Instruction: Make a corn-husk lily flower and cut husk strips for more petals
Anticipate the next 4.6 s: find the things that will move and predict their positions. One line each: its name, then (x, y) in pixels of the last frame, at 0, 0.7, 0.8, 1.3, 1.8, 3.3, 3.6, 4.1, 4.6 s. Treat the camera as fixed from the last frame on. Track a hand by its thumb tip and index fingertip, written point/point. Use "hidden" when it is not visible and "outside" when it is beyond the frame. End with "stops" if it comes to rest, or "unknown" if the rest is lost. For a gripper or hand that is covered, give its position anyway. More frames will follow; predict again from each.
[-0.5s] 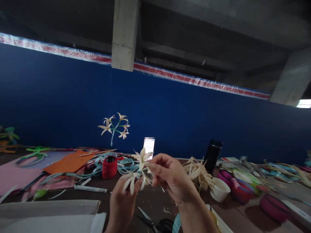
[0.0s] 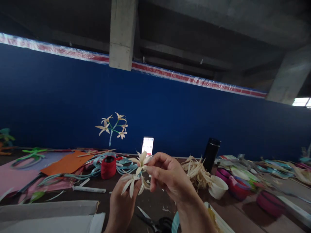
right hand: (147, 168)/(150, 166) (143, 172)/(150, 170) (143, 171)/(150, 169) (143, 175)/(146, 159) (143, 173)/(146, 156) (165, 154)/(159, 149) (157, 160)/(156, 160) (154, 160)/(157, 162) (151, 161)/(154, 167)

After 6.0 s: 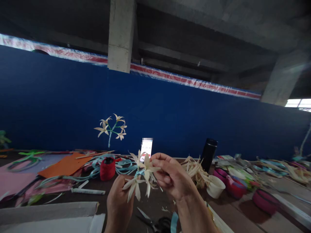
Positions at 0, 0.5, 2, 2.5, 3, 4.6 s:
corn-husk lily sprig with light-blue wrapped stem: (141, 173) (139, 174) (143, 182) (146, 185) (145, 181) (129, 162)
left hand: (137, 179)/(134, 185) (136, 181)/(134, 183) (134, 184)/(132, 184) (136, 185)/(134, 186) (141, 188)/(136, 187) (139, 176)/(132, 181)

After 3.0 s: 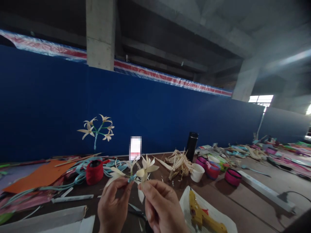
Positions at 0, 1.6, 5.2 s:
corn-husk lily sprig with light-blue wrapped stem: (133, 176) (117, 161) (124, 165)
left hand: (130, 183)/(126, 183) (128, 172)/(122, 179) (134, 179)/(128, 182)

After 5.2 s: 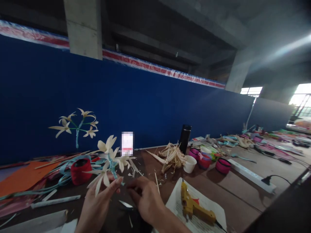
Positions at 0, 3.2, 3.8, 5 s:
corn-husk lily sprig with light-blue wrapped stem: (109, 164) (133, 150) outside (15, 125)
left hand: (120, 177)/(114, 181) (137, 181)/(137, 180) (34, 184)/(33, 189) (55, 147)/(52, 150)
right hand: (132, 192)/(126, 188) (138, 185)/(135, 183) (135, 190)/(132, 190) unknown

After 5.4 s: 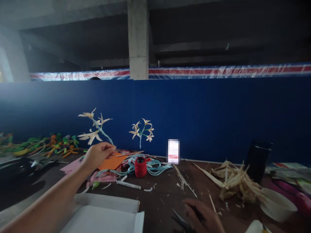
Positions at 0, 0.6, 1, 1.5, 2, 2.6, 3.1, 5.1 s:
corn-husk lily sprig with light-blue wrapped stem: (96, 127) (98, 141) (104, 146) (112, 146) (82, 155) (85, 170) (99, 157) (115, 133)
left hand: (117, 147)/(115, 149) (127, 191)/(125, 195) (145, 209)/(139, 214) outside outside outside (121, 214)/(115, 228) (130, 148)/(127, 150)

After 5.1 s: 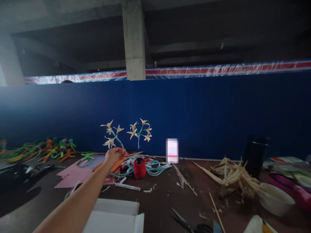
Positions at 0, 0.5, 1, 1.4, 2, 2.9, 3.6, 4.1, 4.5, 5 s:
corn-husk lily sprig with light-blue wrapped stem: (112, 135) (115, 131) (111, 131) (102, 130) (91, 133) (95, 130) (113, 131) (119, 131) (124, 129) (119, 130)
left hand: (128, 149)/(125, 151) (130, 145)/(127, 147) (127, 144)/(125, 146) (121, 147)/(120, 149) (114, 151)/(112, 153) (117, 158)/(117, 159) (132, 151)/(131, 152) (134, 152)/(134, 153) stops

